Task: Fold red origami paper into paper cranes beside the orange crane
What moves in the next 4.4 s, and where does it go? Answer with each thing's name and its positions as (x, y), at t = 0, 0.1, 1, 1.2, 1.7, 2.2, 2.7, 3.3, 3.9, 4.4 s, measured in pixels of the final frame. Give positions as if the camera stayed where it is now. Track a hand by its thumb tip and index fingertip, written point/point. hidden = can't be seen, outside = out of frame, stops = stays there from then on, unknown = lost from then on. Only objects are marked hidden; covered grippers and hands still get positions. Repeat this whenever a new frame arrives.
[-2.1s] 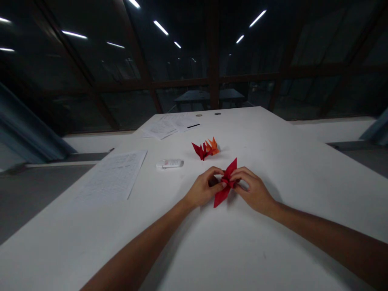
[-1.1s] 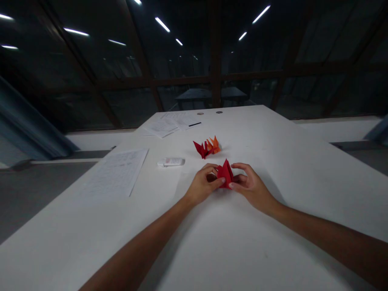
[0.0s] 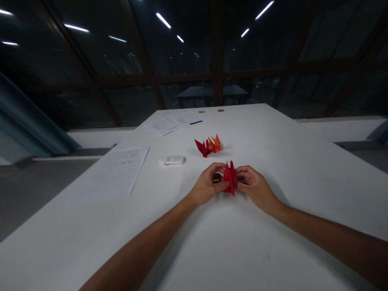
left hand: (232, 185)/(228, 170) (232, 186)/(229, 173) (236, 186)/(231, 174) (235, 185)/(230, 176) (233, 183)/(225, 182) (222, 168)/(221, 182) (229, 175)/(227, 174) (226, 172)/(224, 170) (217, 164)/(215, 166) (215, 164)/(209, 159)
right hand: (233, 183)/(235, 173) (233, 182)/(235, 174) (235, 181)/(231, 173) (235, 180)/(233, 174) (233, 181)/(233, 178) (232, 186)/(230, 180) (233, 181)/(234, 174) (235, 179)/(236, 179) (235, 182)/(236, 174) (231, 187)/(225, 179)

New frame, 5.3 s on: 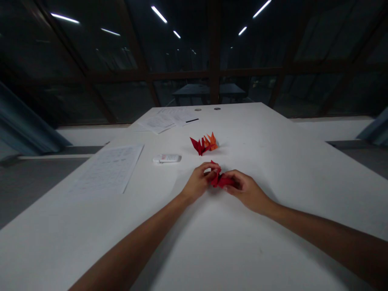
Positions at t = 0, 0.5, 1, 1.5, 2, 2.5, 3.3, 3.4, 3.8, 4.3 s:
red origami paper: (221, 179) (229, 182) (229, 176) (228, 178) (227, 176) (227, 176) (225, 174) (225, 175) (225, 175) (225, 178)
left hand: (220, 171)/(222, 169) (227, 188)/(237, 175) (227, 176)/(224, 186) (226, 176)/(223, 183) (225, 176)/(224, 178) (225, 175)/(224, 173) (223, 175)/(223, 171) (223, 175)/(221, 172) (223, 172)/(217, 159) (229, 183)/(228, 172)
right hand: (224, 186)/(221, 179) (228, 178)/(229, 173) (232, 173)/(234, 183) (230, 175)/(231, 172) (230, 176)/(228, 177) (231, 174)/(230, 176) (229, 176)/(228, 175) (229, 175)/(229, 177) (229, 177)/(226, 162) (230, 175)/(226, 169)

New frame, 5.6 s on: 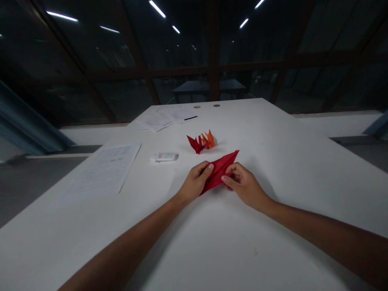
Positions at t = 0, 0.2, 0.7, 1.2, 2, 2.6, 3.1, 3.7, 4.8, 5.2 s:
red origami paper: (219, 172) (218, 173) (220, 176) (218, 180) (218, 184) (219, 180) (221, 179) (218, 175) (216, 165) (217, 167)
left hand: (215, 165)/(211, 175) (213, 167)/(210, 176) (217, 182)/(214, 175) (214, 182)/(214, 159) (217, 181)/(214, 165) (218, 176)/(211, 164) (221, 181)/(214, 162) (217, 177)/(215, 165) (212, 167)/(211, 171) (215, 171)/(213, 168)
right hand: (223, 177)/(227, 175) (225, 175)/(228, 167) (224, 178)/(224, 165) (222, 180)/(219, 171) (223, 183)/(220, 175) (224, 181)/(221, 172) (225, 173)/(224, 174) (223, 173)/(225, 176) (228, 170)/(222, 170) (225, 174)/(222, 165)

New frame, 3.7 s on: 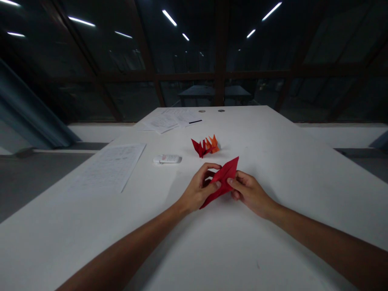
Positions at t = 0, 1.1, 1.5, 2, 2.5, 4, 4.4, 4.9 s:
red origami paper: (222, 181) (221, 171) (222, 173) (227, 178) (227, 180) (226, 177) (226, 177) (224, 181)
left hand: (222, 183)/(220, 170) (217, 172)/(215, 176) (220, 177)/(218, 173) (224, 186)/(217, 174) (226, 188)/(222, 169) (223, 188)/(223, 181) (221, 185)/(222, 178) (220, 182)/(215, 172)
right hand: (228, 179)/(229, 183) (233, 177)/(227, 176) (229, 180)/(227, 171) (230, 180)/(232, 177) (229, 183)/(231, 176) (230, 182)/(233, 175) (234, 178)/(236, 180) (230, 186)/(233, 190)

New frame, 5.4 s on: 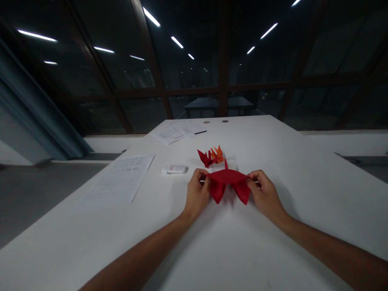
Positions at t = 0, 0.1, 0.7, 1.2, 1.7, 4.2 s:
red origami paper: (229, 181) (228, 180) (225, 179) (227, 173) (237, 161) (237, 194)
left hand: (210, 176)/(210, 177) (208, 175)/(208, 174) (207, 171)/(210, 166) (203, 163)/(210, 159) (214, 163)/(210, 150) (223, 182)/(220, 181)
right hand: (247, 179)/(249, 181) (248, 178)/(249, 179) (244, 180)/(246, 173) (244, 179)/(241, 167) (242, 177)/(242, 167) (241, 187)/(253, 160)

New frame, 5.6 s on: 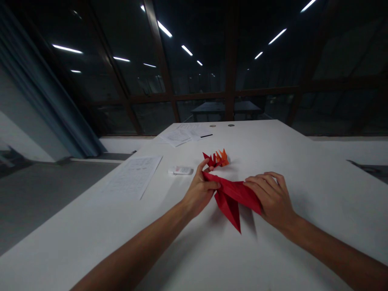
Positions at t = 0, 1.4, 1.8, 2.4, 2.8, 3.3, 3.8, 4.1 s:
red origami paper: (233, 196) (238, 200) (237, 195) (234, 192) (237, 189) (234, 183) (237, 176) (232, 173)
left hand: (220, 187)/(210, 159) (221, 192)/(214, 173) (215, 180)/(208, 167) (212, 178)/(206, 166) (220, 186)/(214, 170) (212, 188)/(216, 174) (213, 175)/(213, 177) (213, 178)/(209, 179)
right hand: (249, 194)/(242, 186) (250, 193)/(247, 185) (254, 180)/(256, 183) (247, 181)/(246, 183) (251, 178)/(253, 167) (256, 181)/(249, 175) (251, 186)/(247, 173) (253, 177)/(252, 183)

